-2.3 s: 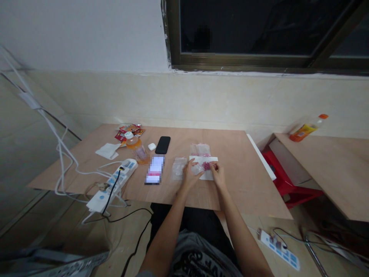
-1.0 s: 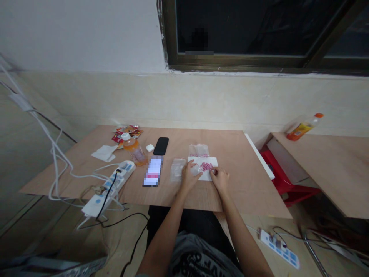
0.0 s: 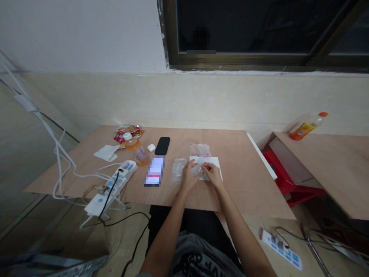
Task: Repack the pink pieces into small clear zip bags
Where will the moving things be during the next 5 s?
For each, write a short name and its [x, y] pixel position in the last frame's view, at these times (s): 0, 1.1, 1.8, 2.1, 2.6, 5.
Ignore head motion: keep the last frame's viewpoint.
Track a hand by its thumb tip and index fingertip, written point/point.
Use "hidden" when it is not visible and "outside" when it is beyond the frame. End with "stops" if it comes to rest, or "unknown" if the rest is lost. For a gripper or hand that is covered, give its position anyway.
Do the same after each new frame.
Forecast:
right hand: [203, 166]/[202, 168] [215, 167]/[215, 167] [207, 165]/[206, 166] [205, 165]/[203, 167] [214, 166]/[215, 165] [214, 163]/[213, 163]

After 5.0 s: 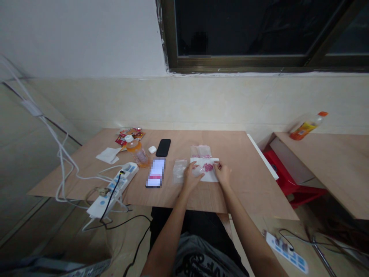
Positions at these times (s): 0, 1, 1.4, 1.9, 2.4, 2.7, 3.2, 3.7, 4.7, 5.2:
small clear zip bag: [198, 170] [198, 170] [198, 171] [198, 171] [198, 169] [203, 174] [203, 177] [203, 177] [203, 181] [202, 182]
left hand: [203, 175]/[197, 162] [203, 174]/[197, 162] [203, 174]/[197, 162] [203, 174]/[196, 162] [202, 172]/[195, 162] [197, 168]/[198, 167] [198, 170]/[199, 172] [198, 169]/[199, 171] [202, 172]/[201, 173] [203, 172]/[202, 173]
right hand: [215, 164]/[214, 164] [215, 166]/[214, 165] [213, 165]/[213, 166] [204, 168]/[203, 172] [205, 167]/[205, 168] [209, 166]/[207, 164] [209, 168]/[207, 166] [208, 168]/[208, 165] [206, 170]/[206, 165] [204, 172]/[204, 167]

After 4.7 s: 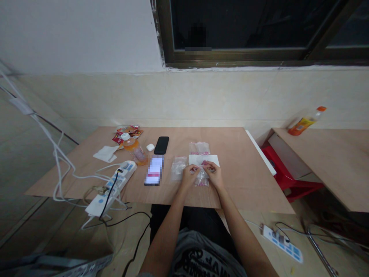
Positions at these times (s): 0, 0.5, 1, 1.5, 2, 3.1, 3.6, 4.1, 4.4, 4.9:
small clear zip bag: [201, 178] [200, 179] [201, 177] [201, 175] [202, 174] [204, 149] [203, 147] [202, 152] [202, 149] [204, 146]
left hand: [200, 169]/[199, 170] [201, 169]/[200, 170] [200, 168]/[199, 170] [198, 167]/[199, 169] [199, 168]/[198, 166] [197, 167]/[195, 162] stops
right hand: [204, 167]/[204, 162] [202, 169]/[202, 164] [204, 167]/[204, 163] [206, 166]/[205, 162] [208, 165]/[207, 161] [212, 145]/[213, 141] [206, 140]/[207, 137] [202, 156]/[203, 149] [203, 153]/[203, 147] [206, 144]/[205, 144]

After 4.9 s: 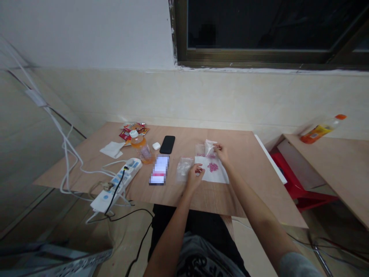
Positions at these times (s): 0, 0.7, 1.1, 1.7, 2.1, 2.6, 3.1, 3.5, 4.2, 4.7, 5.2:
small clear zip bag: [184, 168] [184, 168] [184, 168] [184, 168] [185, 166] [189, 165] [194, 167] [195, 168] [203, 169] stops
left hand: [203, 170]/[203, 166] [204, 170]/[203, 166] [204, 168]/[203, 166] [196, 162]/[187, 152] [195, 163]/[187, 153] [195, 166]/[191, 153] [201, 176]/[200, 161] [200, 178]/[200, 164] [210, 174]/[206, 164] stops
right hand: [213, 146]/[212, 146] [222, 164]/[221, 163] [222, 165]/[221, 164] [223, 165]/[221, 165] [223, 165]/[221, 166] [223, 165]/[221, 166] [222, 165]/[221, 165] [223, 165]/[221, 166] [220, 165]/[219, 164] [210, 167]/[209, 166] [210, 167]/[209, 166]

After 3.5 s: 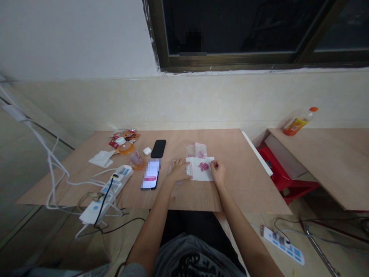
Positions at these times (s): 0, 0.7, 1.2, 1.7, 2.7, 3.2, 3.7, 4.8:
small clear zip bag: [186, 169] [193, 169] stops
left hand: [191, 178]/[191, 164] [200, 174]/[196, 165] stops
right hand: [212, 164]/[211, 164] [209, 164]/[209, 163] [200, 167]/[200, 166] [200, 167]/[199, 166] [201, 166]/[200, 166] [200, 167]/[200, 169] [211, 166]/[211, 165] [209, 167]/[209, 168]

